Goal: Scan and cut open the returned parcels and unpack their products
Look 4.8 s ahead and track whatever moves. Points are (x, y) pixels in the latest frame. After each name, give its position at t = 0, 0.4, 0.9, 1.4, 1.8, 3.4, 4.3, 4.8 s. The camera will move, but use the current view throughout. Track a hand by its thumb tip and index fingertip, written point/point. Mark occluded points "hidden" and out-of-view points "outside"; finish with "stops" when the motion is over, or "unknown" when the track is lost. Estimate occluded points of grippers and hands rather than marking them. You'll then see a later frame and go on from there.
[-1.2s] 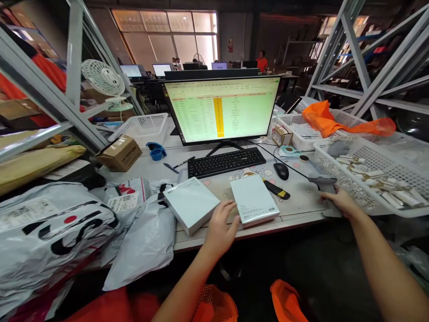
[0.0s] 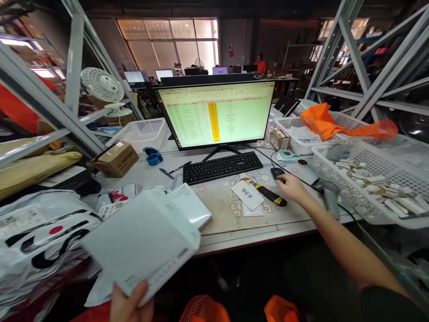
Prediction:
white flat product box: (139, 246) hidden hidden hidden (209, 231) (239, 196) (239, 216) (239, 215)
gray barcode scanner: (330, 197) (330, 197) (330, 197) (330, 197) (330, 197) (308, 226) (311, 189) (311, 189)
right hand: (279, 181)/(277, 179) (238, 174)/(237, 171) (238, 170)/(240, 168) (276, 176)/(278, 173) (227, 166)/(228, 161) (300, 236)/(304, 236) (244, 170)/(242, 166) (242, 172)/(242, 169)

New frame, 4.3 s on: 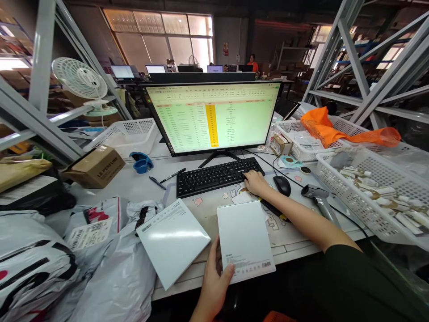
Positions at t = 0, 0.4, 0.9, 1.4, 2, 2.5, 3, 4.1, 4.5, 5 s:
white flat product box: (245, 240) (245, 240) (243, 240) (244, 240) (245, 242) (245, 242) (245, 240) (247, 242) (241, 247) (155, 236)
left hand: (230, 260)/(218, 237) (230, 258)/(218, 238) (228, 258)/(214, 239) (228, 259)/(216, 239) (231, 262)/(219, 238) (230, 262)/(218, 237) (231, 262)/(218, 236) (233, 264)/(219, 235) (223, 276)/(209, 245) (136, 258)/(124, 242)
right hand: (245, 179)/(243, 174) (244, 181)/(243, 177) (248, 178)/(249, 171) (248, 178)/(247, 173) (233, 173)/(233, 166) (228, 173)/(227, 166) (239, 184)/(239, 177) (240, 184)/(239, 176) (247, 174)/(244, 168) (247, 222)/(247, 205)

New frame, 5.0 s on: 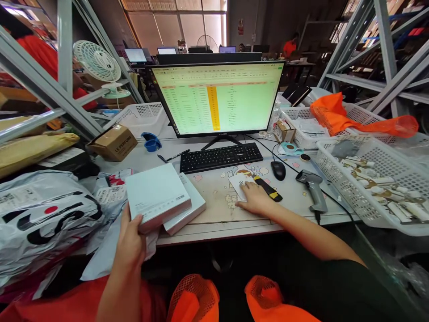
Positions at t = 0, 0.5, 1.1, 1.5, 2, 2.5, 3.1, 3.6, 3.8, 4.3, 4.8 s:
gray barcode scanner: (312, 187) (312, 187) (313, 187) (313, 184) (271, 228) (307, 191) (310, 189) stops
white printed sachet: (240, 183) (257, 192) (242, 210) (235, 205) (229, 190) (222, 211) (220, 216) stops
left hand: (143, 210)/(134, 199) (179, 241)/(177, 222) (237, 205)/(234, 198) (237, 219)/(225, 192) (237, 203)/(214, 180) (222, 220)/(216, 199) (221, 221)/(224, 211) stops
right hand: (238, 198)/(241, 184) (263, 188)/(266, 195) (309, 205)/(310, 203) (309, 193)/(317, 195) (269, 244)/(262, 229) (306, 188)/(312, 190) (240, 163)/(241, 159) (237, 166)/(241, 158) (239, 166)/(242, 159) (242, 162)/(247, 154) (232, 160)/(234, 157)

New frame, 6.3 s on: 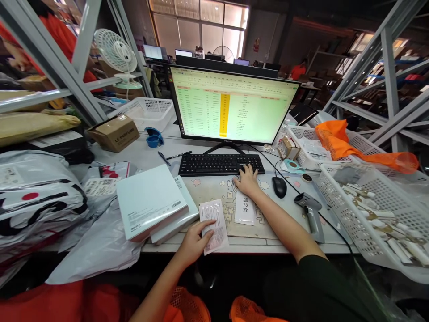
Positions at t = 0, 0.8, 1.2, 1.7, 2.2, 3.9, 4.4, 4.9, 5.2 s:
white flat product box: (151, 199) (151, 199) (151, 199) (151, 199) (151, 199) outside hidden hidden hidden
white printed sachet: (214, 225) (215, 226) (214, 223) (247, 210) (248, 200) hidden hidden hidden hidden
white printed sachet: (245, 207) (245, 207) (245, 207) (249, 217) (247, 212) hidden hidden hidden hidden
left hand: (211, 230)/(215, 222) (213, 231)/(216, 221) (212, 230)/(211, 214) (239, 222)/(225, 198) (246, 210)/(234, 190) outside unknown
right hand: (234, 177)/(239, 169) (235, 178)/(239, 169) (239, 171)/(240, 163) (250, 215)/(247, 216) (247, 215)/(249, 203) unknown

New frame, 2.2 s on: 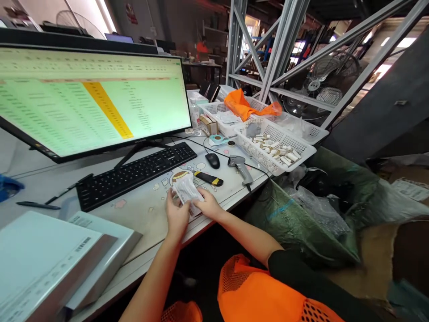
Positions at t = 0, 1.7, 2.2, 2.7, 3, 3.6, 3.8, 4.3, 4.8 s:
small white plastic mailer parcel: outside outside outside outside outside outside outside (147, 272) (96, 284)

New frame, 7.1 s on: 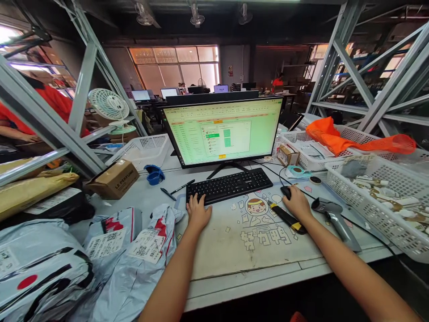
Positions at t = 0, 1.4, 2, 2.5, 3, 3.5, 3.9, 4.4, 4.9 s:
gray barcode scanner: (334, 218) (334, 218) (334, 218) (334, 218) (334, 218) (334, 218) (334, 218) (331, 212) (306, 268)
small white plastic mailer parcel: (142, 264) (142, 264) (142, 264) (160, 278) (179, 288) (182, 285) (196, 295) (185, 251) (213, 230)
black computer mouse: (287, 192) (287, 194) (289, 193) (293, 199) stops
left hand: (208, 206)/(203, 196) (209, 207)/(204, 196) (185, 248)/(184, 231) (145, 321)/(120, 312) (181, 286)/(167, 261) (171, 288)/(161, 276) (173, 308)/(175, 286) (179, 266)/(159, 253) (211, 248)/(197, 235)
right hand: (285, 195)/(287, 187) (285, 196)/(285, 188) (286, 195)/(288, 187) (298, 195)/(297, 188) (175, 285)/(173, 260) (184, 298)/(186, 270) (220, 295)/(212, 272) (326, 217)/(339, 217) (301, 293)/(293, 267)

